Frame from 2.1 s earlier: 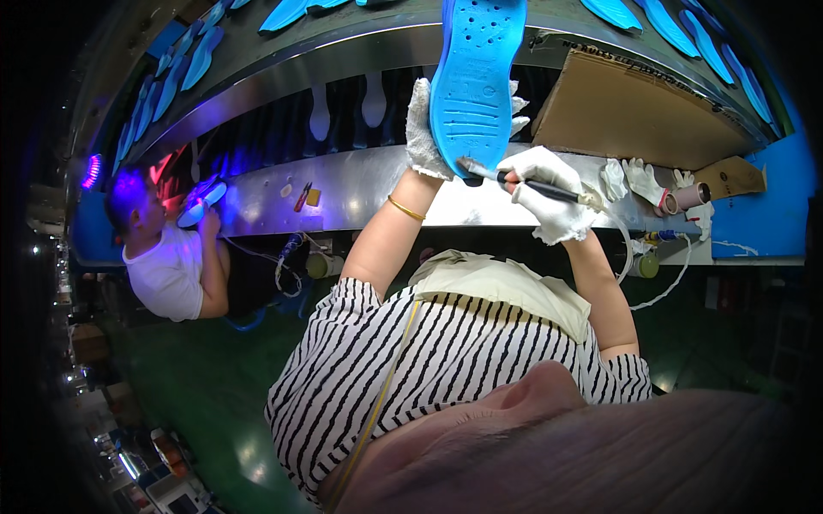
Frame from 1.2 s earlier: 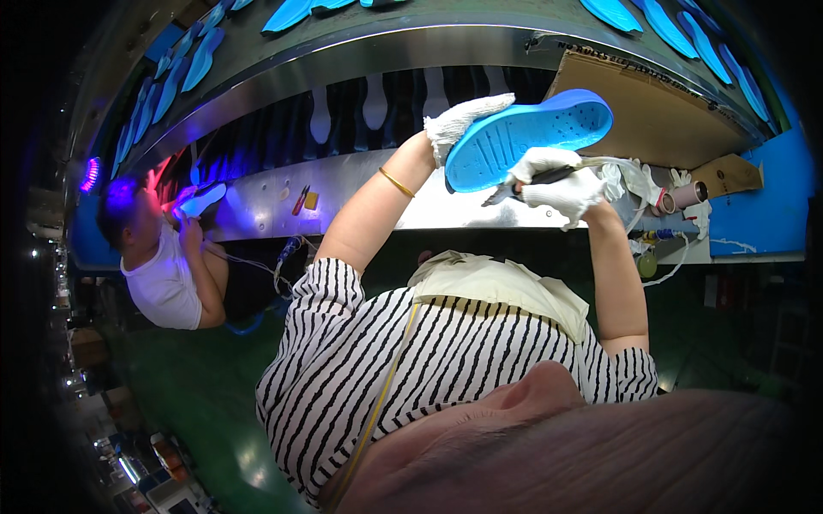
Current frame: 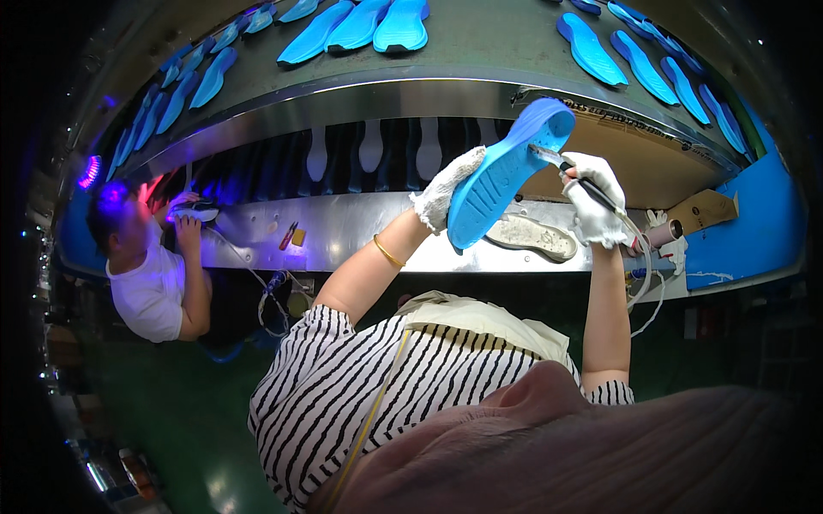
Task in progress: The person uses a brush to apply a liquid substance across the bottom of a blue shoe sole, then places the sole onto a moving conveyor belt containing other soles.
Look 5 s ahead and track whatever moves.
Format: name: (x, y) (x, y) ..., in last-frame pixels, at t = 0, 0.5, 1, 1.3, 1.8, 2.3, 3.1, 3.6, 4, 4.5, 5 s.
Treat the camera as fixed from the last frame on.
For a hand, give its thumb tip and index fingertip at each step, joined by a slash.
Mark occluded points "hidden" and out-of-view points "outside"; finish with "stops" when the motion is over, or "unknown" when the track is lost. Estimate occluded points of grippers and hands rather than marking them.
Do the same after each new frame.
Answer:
blue shoe sole: (507, 172) (511, 40) stops
blue shoe sole: (403, 26) (403, 26) (403, 26) (403, 26) (403, 26) (403, 26) (390, 52) (421, 223) (454, 219) (469, 217) (464, 228)
blue shoe sole: (359, 24) (359, 24) (359, 24) (359, 24) (359, 24) (327, 52) (353, 45) stops
blue shoe sole: (314, 35) (314, 35) (329, 26) (310, 52) (305, 57) stops
black applicator brush with hose: (581, 181) (587, 208) (565, 208) (550, 204) (559, 219) (555, 218) (567, 231) (554, 228) (522, 196) (514, 190) (505, 243)
left hand: (477, 148)/(504, 156) (476, 35)/(511, 39) (359, 52)/(342, 28) (339, 68)/(323, 75) (340, 68)/(343, 43) (349, 76)/(344, 70) (358, 68)/(365, 54) (387, 133)/(423, 144) (407, 166)/(468, 167) (427, 161)/(476, 163) (416, 168)/(485, 184)
right hand: (564, 187)/(564, 178) (575, 216)/(583, 206) (560, 210)/(566, 201) (546, 210)/(552, 200) (552, 220)/(558, 210) (549, 219)/(555, 209) (552, 231)/(558, 220) (542, 225)/(547, 216) (515, 198)/(523, 182) (494, 193)/(503, 176) (487, 245)/(493, 234)

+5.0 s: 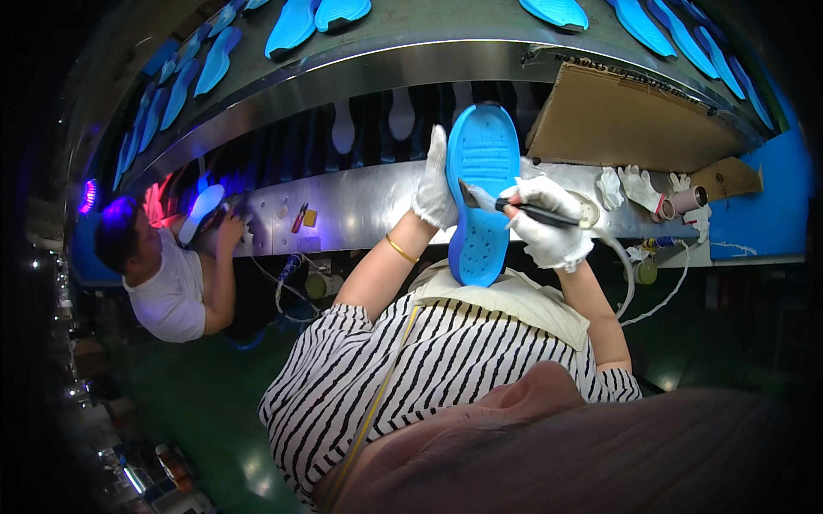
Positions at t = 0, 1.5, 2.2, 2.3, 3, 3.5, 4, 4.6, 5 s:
blue shoe sole: (482, 194) (489, 132) (491, 157) (491, 158) (463, 189) (497, 191) (475, 166) (492, 125) (478, 113)
black applicator brush with hose: (527, 209) (520, 224) (527, 221) (538, 204) (560, 193) (548, 198) (522, 238) (535, 216) (532, 215)
left hand: (426, 131)/(503, 144) (441, 132)/(496, 121) (509, 120)/(514, 125) (509, 120)/(514, 124) (440, 143)/(487, 157) (461, 144)/(517, 149) (432, 128)/(492, 130) (438, 129)/(514, 126) (423, 122)/(499, 108)
right hand: (509, 212)/(514, 200) (512, 230)/(509, 222) (513, 227)/(515, 218) (523, 214)/(526, 206) (547, 190)/(555, 174) (528, 200)/(537, 182) (506, 237)/(506, 222) (523, 213)/(526, 206) (514, 219)/(519, 209)

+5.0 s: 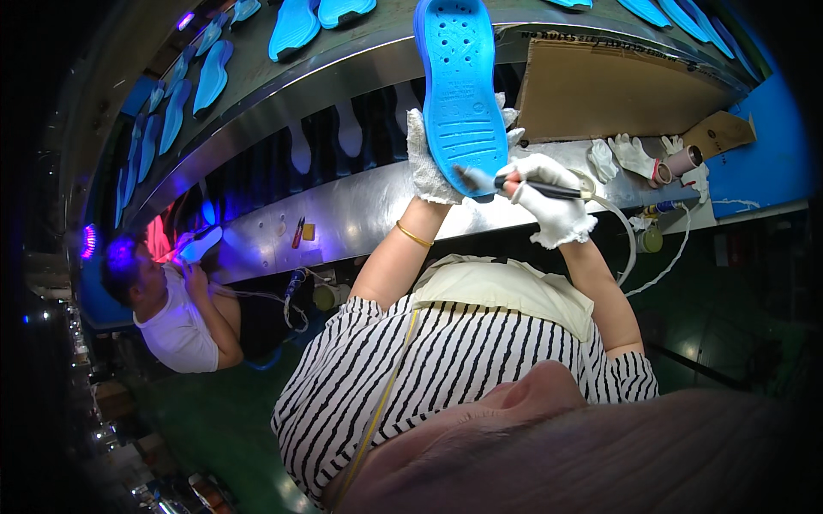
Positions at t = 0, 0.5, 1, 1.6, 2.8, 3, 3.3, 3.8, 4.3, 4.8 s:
blue shoe sole: (460, 96) (473, 86) (516, 113) (523, 153) (520, 143) (516, 142) (523, 147) (505, 129) (513, 151) (517, 95)
black applicator brush with hose: (527, 186) (526, 196) (516, 193) (536, 185) (602, 153) (587, 185) (569, 153) (531, 217) (552, 209) (609, 191)
left hand: (407, 110)/(480, 88) (412, 87)/(488, 81) (468, 84)/(506, 103) (512, 113)/(526, 137) (482, 115)/(524, 132) (479, 117)/(521, 135) (477, 118)/(529, 132) (466, 109)/(512, 118) (498, 125)/(514, 131) (467, 48)/(531, 72)
right hand: (509, 193)/(513, 182) (513, 204)/(513, 197) (507, 201)/(506, 192) (528, 201)/(520, 191) (588, 158)/(590, 149) (582, 180)/(579, 174) (562, 153)/(566, 144) (514, 216)/(519, 208) (541, 207)/(539, 203) (616, 182)/(605, 177)

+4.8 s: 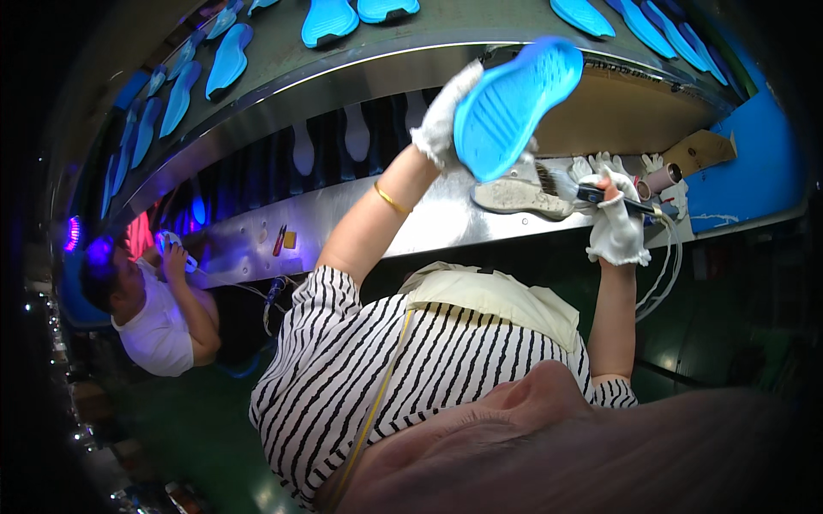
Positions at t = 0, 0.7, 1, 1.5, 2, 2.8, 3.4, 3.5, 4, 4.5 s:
blue shoe sole: (517, 108) outside outside outside outside outside hidden hidden hidden hidden
blue shoe sole: (387, 9) (387, 9) (387, 9) (351, 11) (454, 209) (464, 200) (467, 203) (462, 193) (417, 143) (457, 129)
blue shoe sole: (329, 21) (332, 2) (302, 3) (320, 22) stops
black applicator brush with hose: (601, 197) (568, 192) (561, 184) (577, 183) (550, 179) (504, 203) (512, 230) (512, 227) (510, 223) (506, 222)
left hand: (474, 62)/(530, 87) (368, 22)/(346, 9) (362, 30)/(350, 5) outside (392, 129)/(465, 132) (409, 130)/(485, 133) (425, 179)/(475, 178) (417, 172)/(476, 171) (353, 155)/(457, 115) (400, 142)/(484, 119)
right hand: (607, 188)/(597, 183) (555, 193)/(566, 181) (547, 186)/(554, 172) (562, 178)/(569, 167) (536, 178)/(542, 163) (490, 201)/(495, 188) (499, 230)/(505, 221) (499, 228)/(504, 218) (490, 228)/(498, 221) (494, 234)/(496, 224)

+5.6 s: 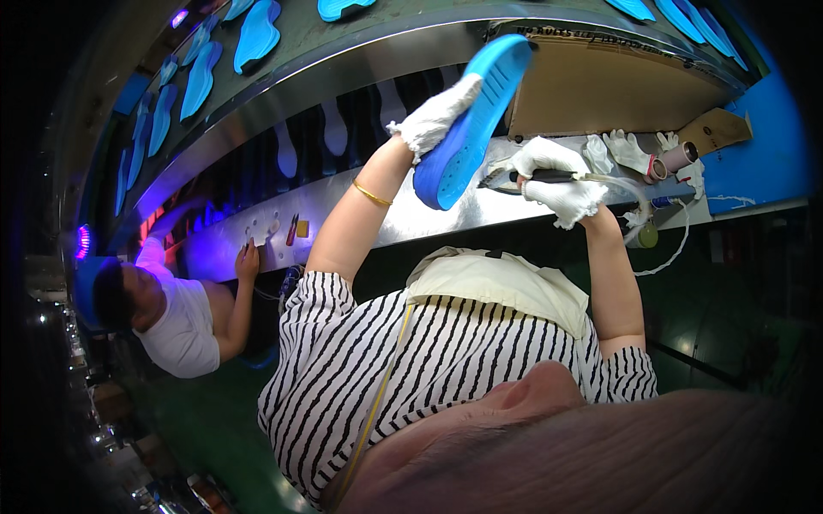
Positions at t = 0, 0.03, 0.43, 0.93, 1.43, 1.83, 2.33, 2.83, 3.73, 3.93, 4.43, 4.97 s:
blue shoe sole: (473, 123) (468, 116) (446, 157) (500, 168) (478, 141) (496, 131) (481, 96) (485, 95) (523, 133) (524, 147) (530, 157) (518, 144)
black applicator brush with hose: (543, 177) (543, 176) (553, 168) (545, 173) (519, 198) (557, 169) (527, 198) (538, 188) (522, 190) (535, 182) (550, 175) (578, 184)
left hand: (471, 77)/(489, 101) (463, 73)/(485, 100) (422, 116)/(483, 135) (459, 124)/(509, 127) (432, 109)/(492, 109) (429, 123)/(508, 117) (420, 105)/(494, 93) (423, 87)/(502, 81) (485, 90)/(510, 117) (504, 100)/(522, 129) (503, 115)/(527, 142) (479, 116)/(515, 125)
right hand: (528, 184)/(529, 176) (530, 186)/(532, 177) (537, 168)/(543, 155) (526, 171)/(533, 153) (505, 198)/(507, 182) (541, 170)/(544, 157) (515, 200)/(516, 191) (523, 193)/(523, 186) (504, 205)/(499, 191) (520, 198)/(517, 184) (534, 180)/(535, 166) (562, 185)/(565, 177)

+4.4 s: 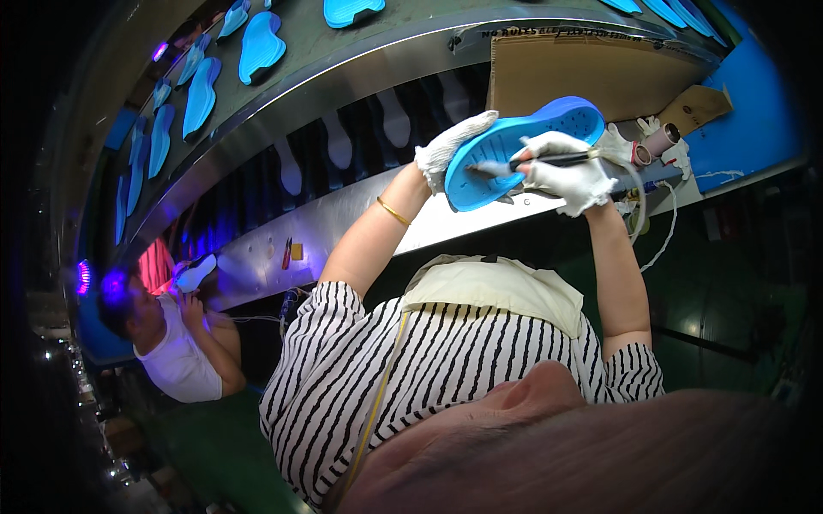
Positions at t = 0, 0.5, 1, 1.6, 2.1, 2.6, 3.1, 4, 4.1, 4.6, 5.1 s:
blue shoe sole: (519, 146) (507, 136) (506, 119) outside outside outside outside outside outside outside hidden
blue shoe sole: (352, 10) (352, 10) (352, 10) (352, 10) outside (352, 158) (450, 183) (445, 178) (447, 184) (409, 135) (378, 119)
black applicator brush with hose: (540, 162) (567, 167) (592, 128) (575, 161) (548, 164) (548, 155) (523, 130) (493, 205) (510, 201) (489, 211) (505, 191)
left hand: (491, 111)/(516, 136) (469, 114)/(503, 122) (466, 114)/(494, 106) outside/(486, 4) (386, 30)/(372, 21) (251, 60)/(288, 102) (396, 129)/(463, 115) (390, 126)/(465, 125) (397, 152)/(464, 151) (353, 147)/(449, 113) (328, 143)/(429, 87)
right hand: (526, 168)/(526, 155) (553, 170)/(555, 162) (579, 140)/(581, 125) (567, 165)/(568, 153) (539, 167)/(540, 157) (530, 156)/(538, 143) (507, 132)/(512, 115) (481, 204)/(482, 192) (493, 206)/(495, 197) (477, 213)/(479, 204) (492, 202)/(495, 188)

